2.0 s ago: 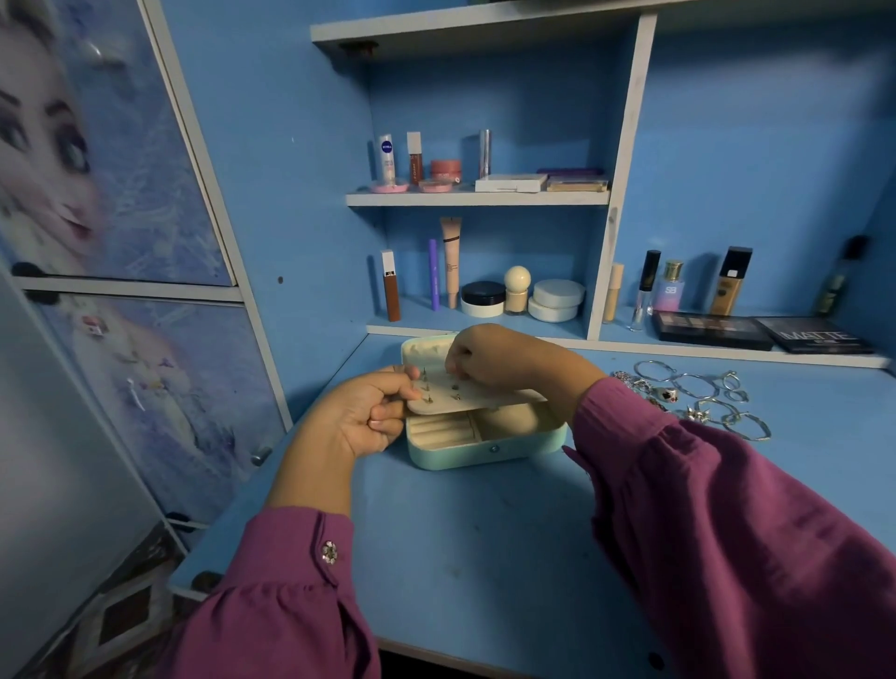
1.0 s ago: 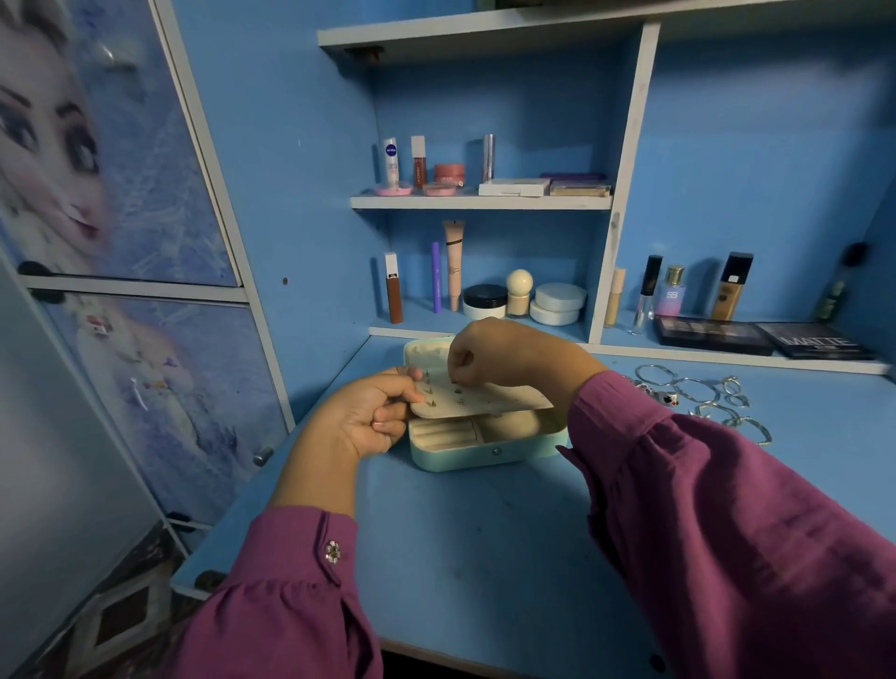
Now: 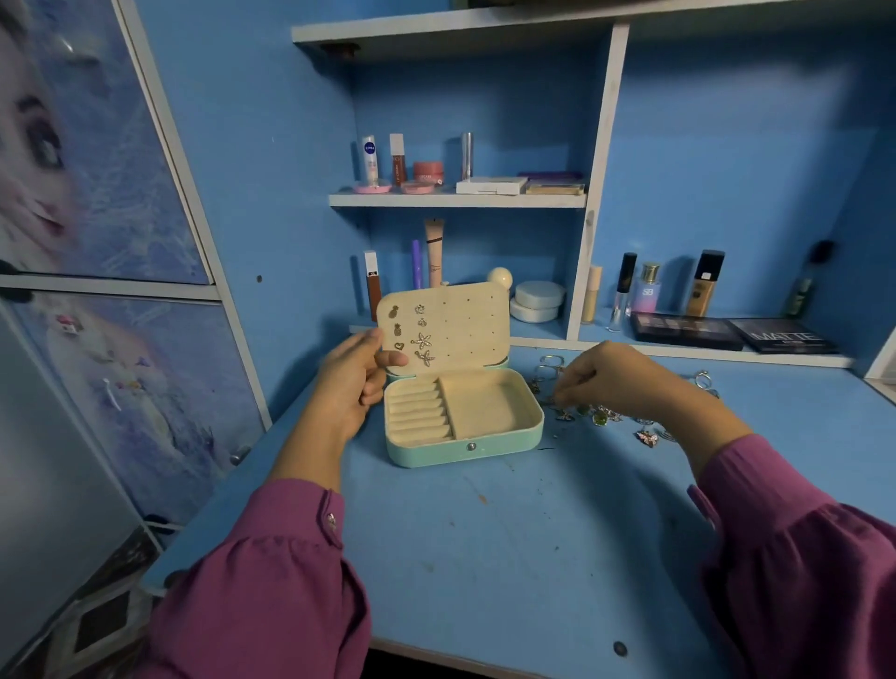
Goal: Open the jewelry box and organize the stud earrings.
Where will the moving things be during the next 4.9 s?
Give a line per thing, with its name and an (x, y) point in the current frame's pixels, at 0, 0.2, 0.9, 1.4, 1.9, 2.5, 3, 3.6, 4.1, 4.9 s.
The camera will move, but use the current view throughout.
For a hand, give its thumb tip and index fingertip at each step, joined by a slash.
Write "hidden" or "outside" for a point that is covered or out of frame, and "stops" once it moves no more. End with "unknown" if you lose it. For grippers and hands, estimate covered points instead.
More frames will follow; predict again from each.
jeweled flower stud earring: hidden hidden hidden (532, 370) (470, 352) (462, 347) (452, 336) (449, 320) stops
right hand: (556, 401)/(554, 400) (564, 404)/(563, 404) (557, 398)/(556, 397) (528, 349)/(525, 362) (473, 345)/(467, 341) (460, 342)/(462, 348) (456, 327)/(452, 334) (458, 316)/(452, 317) (448, 308)/(458, 292) (455, 298)/(446, 281)

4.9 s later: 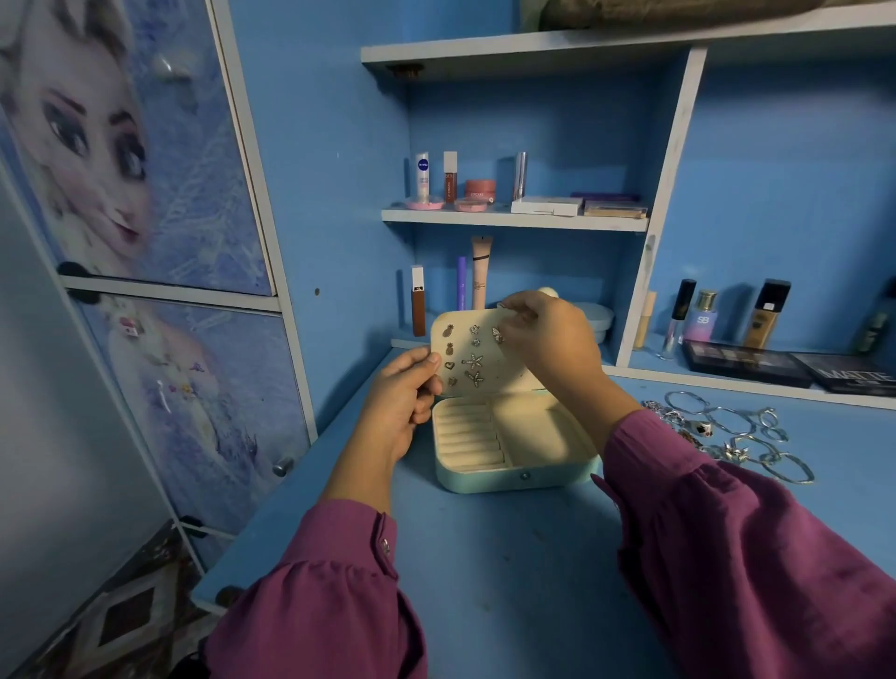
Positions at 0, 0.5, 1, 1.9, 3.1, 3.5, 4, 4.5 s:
mint green jewelry box with cream earring panel: (504, 396) (508, 399) (528, 419) (519, 432) (524, 421) stops
left hand: (437, 360)/(441, 354) (451, 327)/(429, 293) (490, 353)/(488, 351) (517, 414)/(502, 394) stops
right hand: (509, 318)/(500, 301) (508, 326)/(512, 308) (521, 373)/(525, 362) (545, 427)/(531, 413) (620, 454)/(615, 449) (640, 446)/(637, 447) (612, 411)/(610, 419) (557, 401)/(544, 399)

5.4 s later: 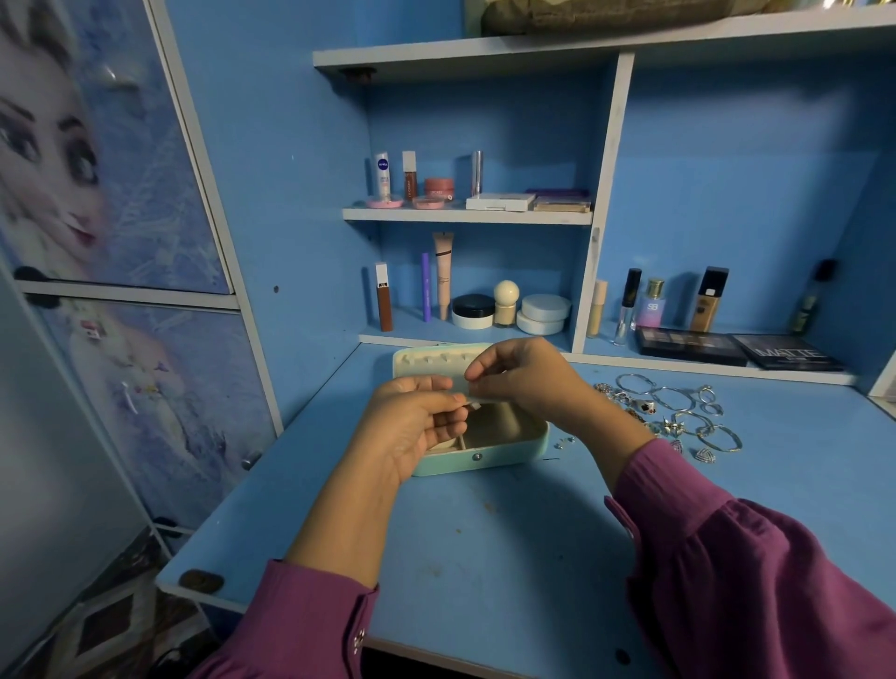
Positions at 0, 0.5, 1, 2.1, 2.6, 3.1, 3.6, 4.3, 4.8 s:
mint green jewelry box with cream earring panel: (473, 409) (473, 408) (473, 408) (474, 409) (474, 408) (474, 408) (473, 408) (471, 396) (465, 384)
left hand: (466, 402)/(458, 385) (466, 403)/(457, 386) (465, 402)/(456, 385) (464, 407)/(455, 385) (465, 404)/(455, 385) (466, 401)/(455, 386) (462, 408)/(453, 384) (429, 320)/(434, 342) (378, 315)/(400, 336)
right hand: (470, 387)/(469, 380) (468, 388)/(468, 384) (475, 381)/(467, 383) (467, 383)/(466, 390) (467, 385)/(465, 387) (466, 384)/(466, 388) (465, 386)/(466, 391) (539, 355)/(528, 352) (532, 340)/(522, 333)

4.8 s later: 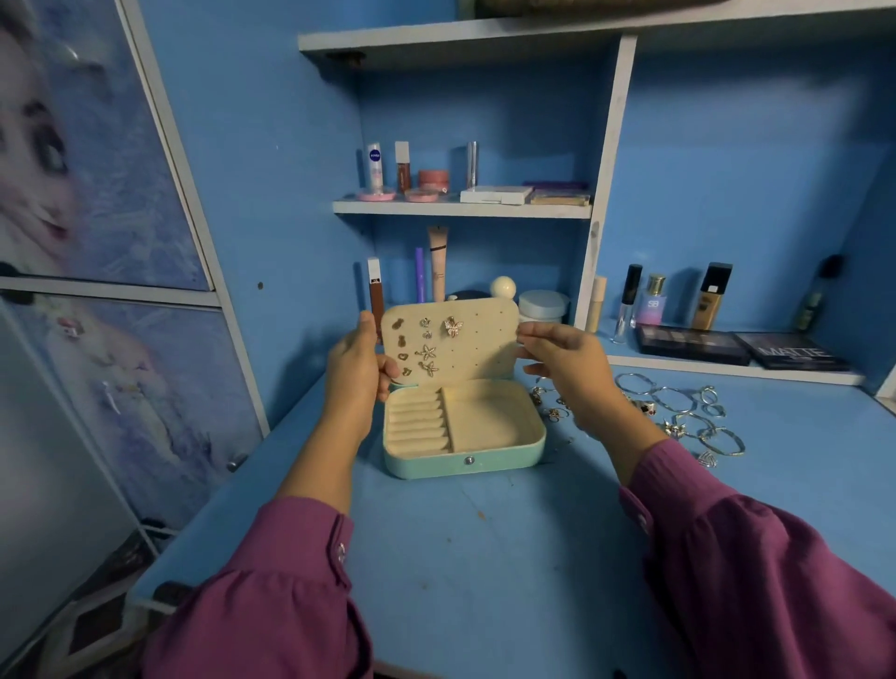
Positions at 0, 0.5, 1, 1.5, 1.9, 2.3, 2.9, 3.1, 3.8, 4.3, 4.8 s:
jeweled flower stud earring: hidden (650, 457) (650, 457) (650, 457) (650, 457) (650, 457) (632, 453) (630, 455) (586, 397) (483, 336) (470, 326)
left hand: (367, 313)/(391, 334) (386, 352)/(397, 355) (386, 353)/(391, 344) stops
right hand: (528, 339)/(518, 331) (592, 382)/(590, 382) (640, 435)/(640, 434) (637, 441)/(643, 442) (643, 444)/(634, 441) (631, 440)/(635, 436) (619, 438)/(617, 439) (615, 443)/(638, 445) (594, 391)/(606, 400) (489, 326)/(488, 330) (475, 313)/(476, 322)

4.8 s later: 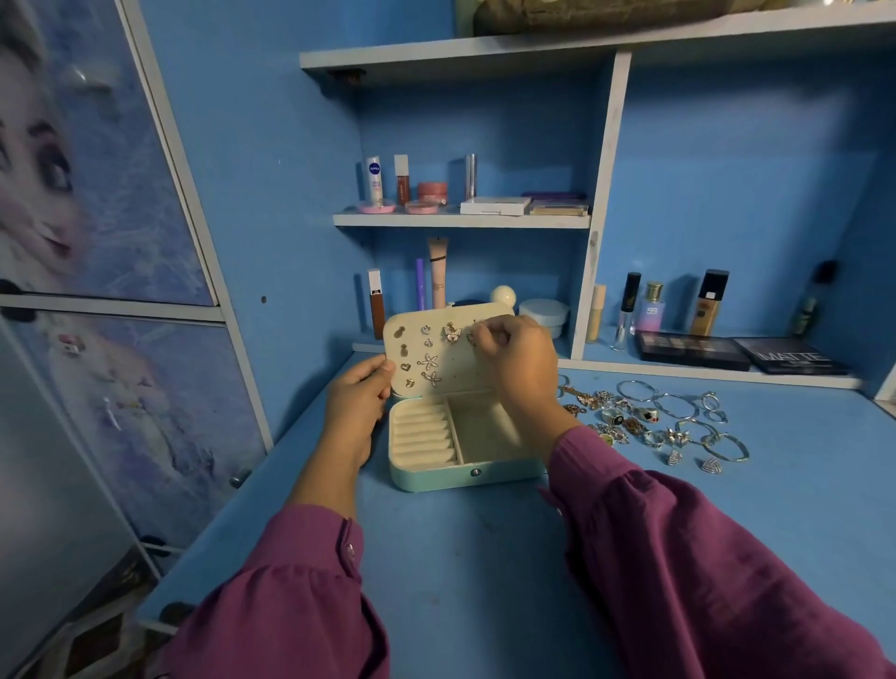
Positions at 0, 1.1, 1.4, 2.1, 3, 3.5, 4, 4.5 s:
mint green jewelry box with cream earring panel: (461, 396) (464, 398) (472, 402) (484, 412) (482, 419) (484, 419) (468, 404) (469, 406)
left hand: (387, 364)/(390, 354) (383, 353)/(376, 332) (445, 338)/(447, 301) (476, 369)/(490, 360) (475, 375)/(492, 370) (479, 383)/(503, 382) (522, 428)/(524, 436) (556, 451)/(560, 461)
right hand: (478, 324)/(479, 332) (480, 316)/(493, 300) (490, 329)/(499, 319) (502, 371)/(514, 360) (530, 366)/(520, 371) (511, 381)/(510, 381) (523, 407)/(527, 382) (523, 398)/(529, 372)

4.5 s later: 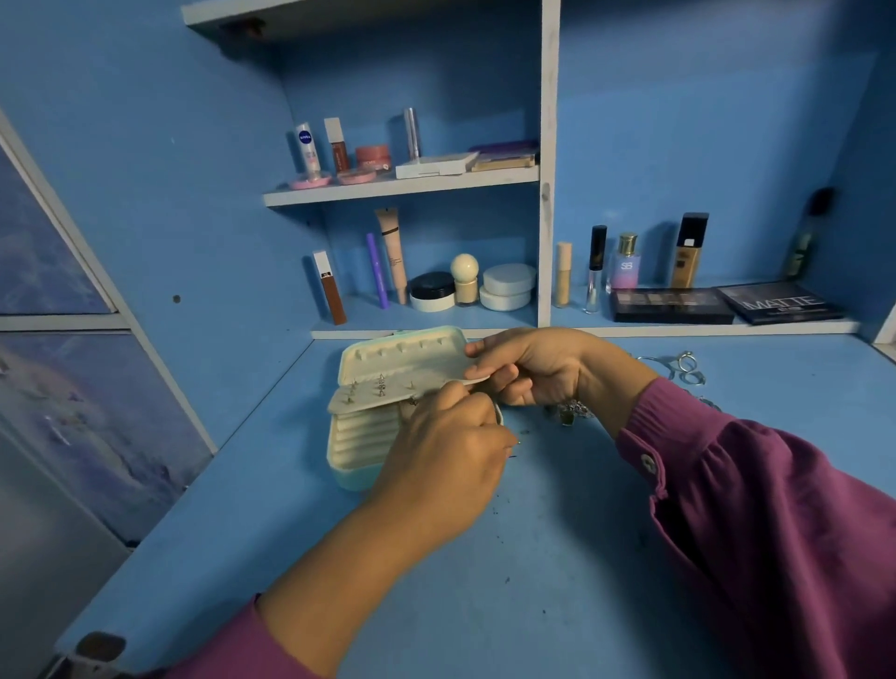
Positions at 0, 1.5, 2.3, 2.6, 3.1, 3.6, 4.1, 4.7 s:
left hand: (502, 438)/(509, 446) (504, 458)/(517, 446) (525, 448)/(507, 446) (515, 438)/(504, 447) (418, 357)/(427, 367) (437, 359)/(445, 376) (439, 364)/(445, 379) (433, 368)/(446, 380)
right hand: (470, 379)/(476, 350) (470, 381)/(474, 357) (471, 383)/(474, 357) (471, 386)/(474, 359) (471, 383)/(473, 359) (465, 383)/(456, 375) stops

